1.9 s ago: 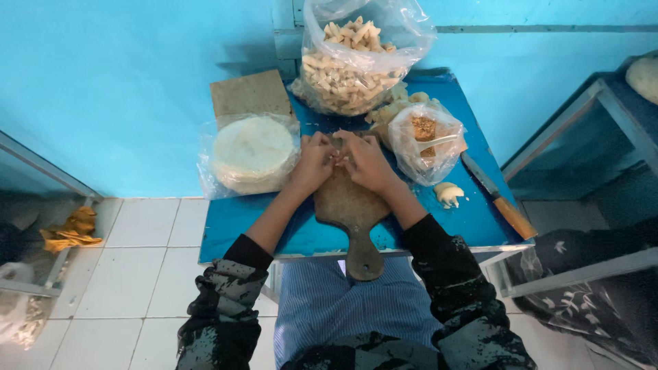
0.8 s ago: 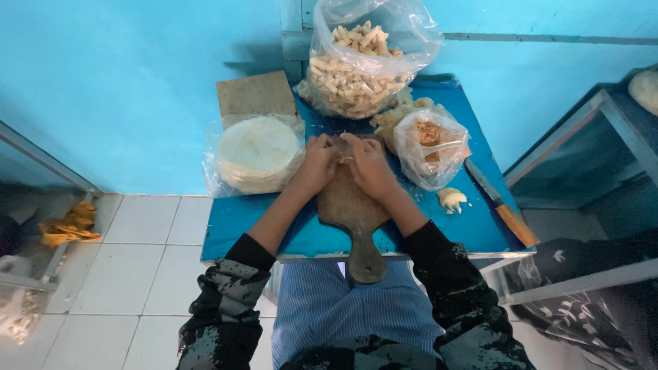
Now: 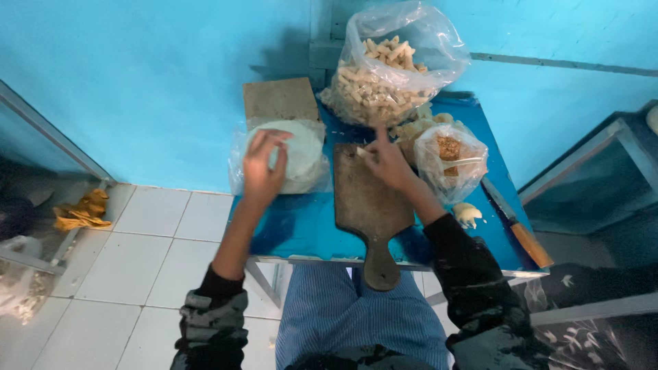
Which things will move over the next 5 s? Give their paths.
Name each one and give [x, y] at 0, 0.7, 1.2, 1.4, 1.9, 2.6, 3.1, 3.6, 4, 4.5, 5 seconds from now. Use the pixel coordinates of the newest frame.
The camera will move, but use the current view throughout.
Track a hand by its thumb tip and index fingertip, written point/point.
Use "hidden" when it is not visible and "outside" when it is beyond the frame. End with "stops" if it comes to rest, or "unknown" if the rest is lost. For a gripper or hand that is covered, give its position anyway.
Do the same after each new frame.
small rolled pastry piece: [363, 152] [369, 166] [371, 173] [401, 144] [414, 43] hidden hidden hidden hidden hidden hidden
clear plastic wrapper cover: [286, 158] [286, 158] [286, 158] [286, 158] [301, 141] [293, 236] [321, 237] stops
thick batch of round wrappers: hidden hidden hidden hidden hidden [303, 135] [312, 146] [313, 143] [311, 140] [316, 142] [319, 136]
left hand: [282, 147]/[289, 137] [356, 187]/[362, 167] [359, 196]/[368, 172] [344, 182]/[351, 157] [287, 126]/[258, 98] [260, 302]/[272, 295] [268, 220]/[265, 206] [308, 174]/[270, 146] [309, 168]/[274, 144] stops
right hand: [364, 155]/[376, 114] [375, 168]/[387, 132] [378, 171]/[385, 137] [404, 156]/[425, 119] [387, 94]/[416, 50] [331, 177]/[325, 147] [316, 173]/[298, 132] [320, 161]/[303, 124] [323, 154]/[307, 119] [312, 167]/[297, 118] [330, 132]/[334, 94]

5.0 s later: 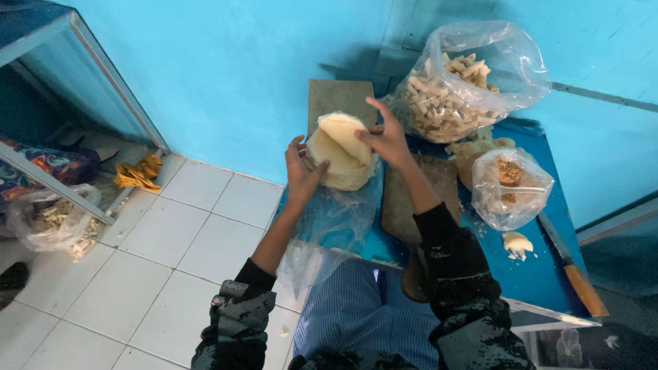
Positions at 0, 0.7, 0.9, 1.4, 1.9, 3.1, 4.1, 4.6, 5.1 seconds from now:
clear plastic wrapper cover: [327, 231] [327, 231] [327, 231] [329, 215] [346, 146] [336, 164] [353, 163] stops
thick batch of round wrappers: [345, 136] [437, 133] [462, 156] [425, 207] [425, 207] [417, 212] [431, 217] [431, 217] [437, 215]
small blue table: [439, 205] [439, 205] [439, 205] [439, 205] [439, 205] [439, 205] [432, 206] [424, 215] [448, 213]
left hand: [328, 164]/[301, 137] [314, 161]/[295, 134] [293, 269]/[298, 203] [291, 236]/[296, 227] [309, 102]/[293, 102] [356, 138]/[352, 133] [260, 217]/[279, 213] [251, 232]/[266, 228] [423, 177]/[425, 170]
right hand: [357, 134]/[368, 99] [460, 113]/[492, 76] [471, 157]/[501, 120] [356, 263]/[341, 220] [391, 118]/[404, 76] [395, 252]/[411, 201] [609, 320]/[584, 301] [618, 351]/[652, 349] [418, 254]/[426, 193]

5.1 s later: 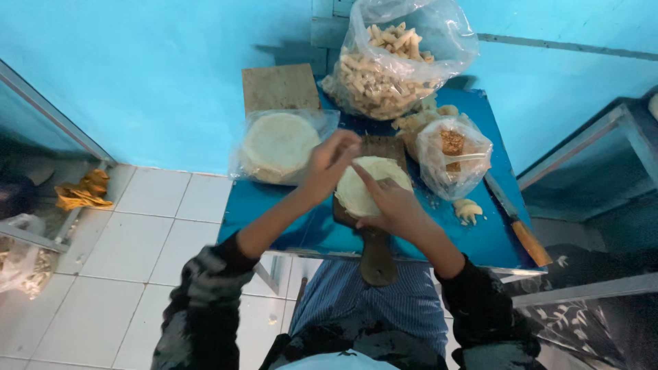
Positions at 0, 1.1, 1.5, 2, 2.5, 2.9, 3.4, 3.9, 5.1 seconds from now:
thick batch of round wrappers: [372, 186] [372, 154] [374, 155] [372, 151] [369, 151] [374, 154] [371, 156] stops
left hand: [350, 151]/[352, 144] [356, 152]/[367, 150] [363, 158]/[367, 151] [361, 160]/[367, 145] [367, 164]/[364, 144] [366, 168]/[372, 147] [367, 169]/[367, 151] [362, 166]/[367, 152] [364, 161]/[365, 152]
right hand: [359, 227]/[358, 166] [366, 165]/[389, 135] [367, 170]/[394, 132] [369, 167]/[391, 129] [377, 160]/[388, 131] [372, 165]/[392, 130] [375, 163]/[390, 130] [374, 164]/[389, 130] [385, 161]/[392, 131]

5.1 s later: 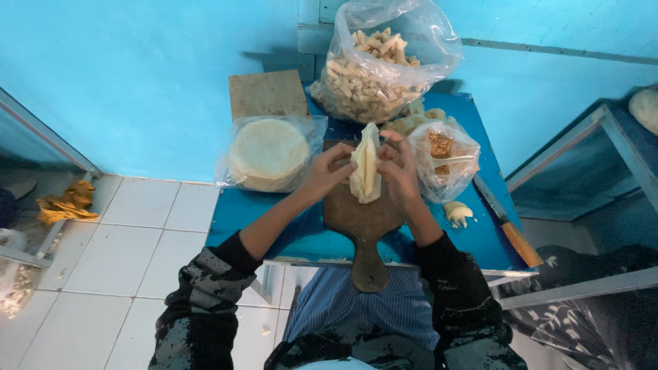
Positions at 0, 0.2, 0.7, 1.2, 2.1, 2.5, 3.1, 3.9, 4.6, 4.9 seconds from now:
thick batch of round wrappers: [365, 163] [358, 164] [359, 162] [351, 165] [291, 142] [257, 129] [252, 154] stops
thin batch of round wrappers: hidden hidden hidden hidden [376, 147] [395, 158] [368, 169] [341, 170] [348, 171] [349, 178]
left hand: [354, 165]/[356, 156] [356, 166]/[353, 157] [341, 156]/[336, 160] [350, 164]/[336, 159] [267, 122]/[265, 103] [234, 111]/[237, 94] [326, 155]/[328, 153] [326, 160]/[333, 156] [329, 163]/[340, 160] [330, 164]/[338, 151]
right hand: [377, 165]/[384, 133] [357, 177]/[376, 136] [378, 162]/[389, 135] [355, 173]/[378, 131] [413, 148]/[441, 125] [407, 148]/[433, 125] [390, 155]/[414, 119] [342, 175]/[358, 146] [349, 171]/[372, 132] [380, 168]/[387, 129]

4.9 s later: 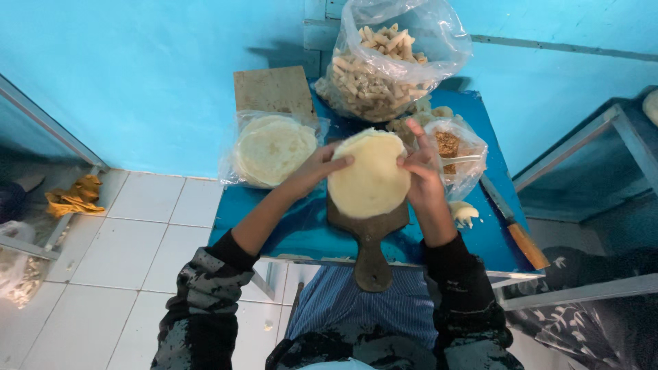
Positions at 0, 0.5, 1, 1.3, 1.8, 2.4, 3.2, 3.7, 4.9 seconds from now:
thin batch of round wrappers: [368, 174] [358, 199] [354, 198] [354, 197] [358, 202] [358, 202] [358, 202] [365, 202] [285, 156]
single round wrapper: hidden hidden hidden hidden [361, 189] [358, 174] [401, 170] [415, 170] [401, 187]
left hand: [350, 160]/[358, 147] [342, 182]/[338, 177] [339, 181]/[334, 177] [340, 181]/[336, 176] [355, 190]/[350, 182] [347, 167]/[347, 161] [371, 163]/[370, 155] [374, 191]/[365, 166] [394, 194]/[392, 177]
right hand: [400, 164]/[406, 127] [376, 180]/[382, 148] [360, 235]/[347, 212] [362, 231]/[350, 210] [369, 184]/[371, 169] [368, 175]/[372, 147] [416, 143]/[417, 140] [432, 138]/[431, 136] [410, 158]/[410, 154]

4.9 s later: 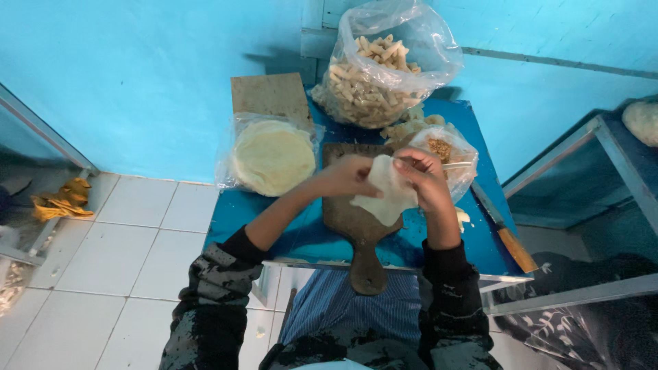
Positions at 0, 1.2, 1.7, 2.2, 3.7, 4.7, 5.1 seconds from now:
single round wrapper: [387, 191] [361, 180] [367, 185] stops
single round wrapper: hidden hidden [272, 161] [274, 160] [273, 154] [253, 127] [189, 121]
left hand: [380, 198]/[379, 182] [345, 207]/[341, 196] [299, 182]/[289, 168] [307, 185]/[299, 173] [280, 137]/[276, 137] [236, 108]/[230, 111] [178, 112]/[174, 113]
right hand: [396, 164]/[395, 160] [372, 202]/[376, 194] [368, 200]/[375, 186] [370, 197]/[376, 184] [314, 191]/[303, 180] [321, 190]/[304, 166] [320, 190]/[307, 167]

